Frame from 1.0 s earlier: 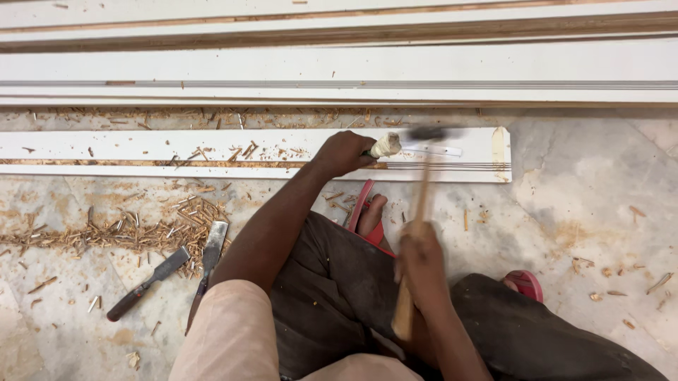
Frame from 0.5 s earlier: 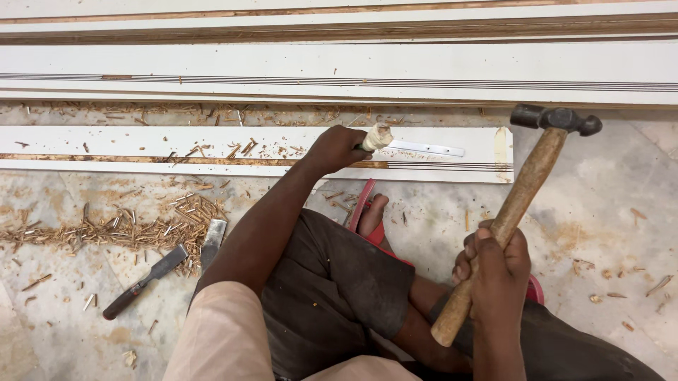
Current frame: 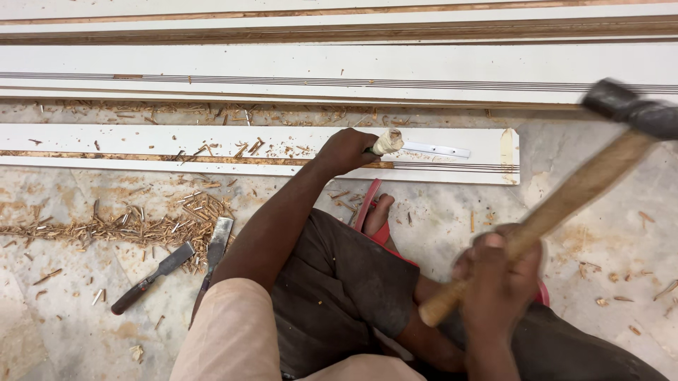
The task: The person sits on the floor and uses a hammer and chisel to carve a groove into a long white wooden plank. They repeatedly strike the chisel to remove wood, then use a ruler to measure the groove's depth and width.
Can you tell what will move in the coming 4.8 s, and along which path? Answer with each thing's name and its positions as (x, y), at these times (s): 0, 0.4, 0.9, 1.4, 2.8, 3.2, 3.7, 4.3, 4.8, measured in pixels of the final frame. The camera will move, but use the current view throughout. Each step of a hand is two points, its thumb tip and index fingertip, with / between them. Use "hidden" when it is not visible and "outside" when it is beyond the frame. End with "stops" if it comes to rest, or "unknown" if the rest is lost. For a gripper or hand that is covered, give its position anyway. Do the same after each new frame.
ball-peen hammer with wooden handle: (556, 206) (448, 220) (547, 211) (427, 221) (471, 223) (414, 249) (495, 230) (486, 228) (413, 226)
chisel with white-taped handle: (379, 147) (368, 145) (378, 144) (376, 141) (384, 150) (350, 160) (371, 138) (377, 147) (380, 151)
left hand: (378, 160)/(378, 150) (368, 159)/(366, 149) (377, 158)/(374, 149) (378, 158)/(372, 151) (380, 164)/(378, 155) (343, 158)/(343, 155) (375, 153)/(370, 143) (378, 161)/(377, 150) (379, 164)/(380, 154)
right hand: (493, 242)/(496, 241) (433, 233)/(431, 235) (505, 243)/(504, 238) (414, 243)/(414, 242) (452, 236)/(453, 235) (407, 246)/(402, 246) (479, 233)/(475, 232) (470, 233)/(467, 234) (396, 234)/(400, 236)

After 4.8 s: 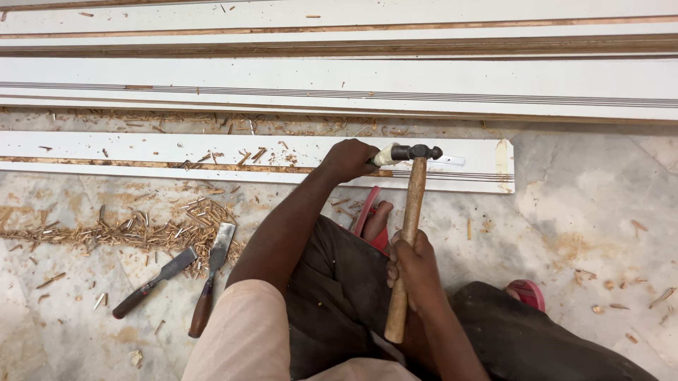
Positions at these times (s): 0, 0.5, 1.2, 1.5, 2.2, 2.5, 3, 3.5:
ball-peen hammer with wooden handle: (409, 231) (457, 226) (464, 243) (476, 250) (483, 258) (490, 264) (481, 258) (491, 263)
chisel with white-taped handle: (377, 159) (381, 165) (363, 150) (373, 138) (414, 152) (374, 154) (439, 160) (437, 163)
left hand: (375, 172)/(377, 162) (375, 175)/(374, 167) (366, 163)/(362, 153) (381, 150)/(374, 144) (415, 165)/(416, 153) (369, 163)/(372, 157) (445, 169)/(441, 161) (451, 172)/(442, 167)
right hand: (392, 238)/(396, 241) (428, 237)/(433, 235) (453, 240)/(449, 240) (474, 241)/(471, 244) (472, 250)/(472, 254) (480, 255)/(479, 259) (468, 253)/(466, 256) (478, 261)/(479, 265)

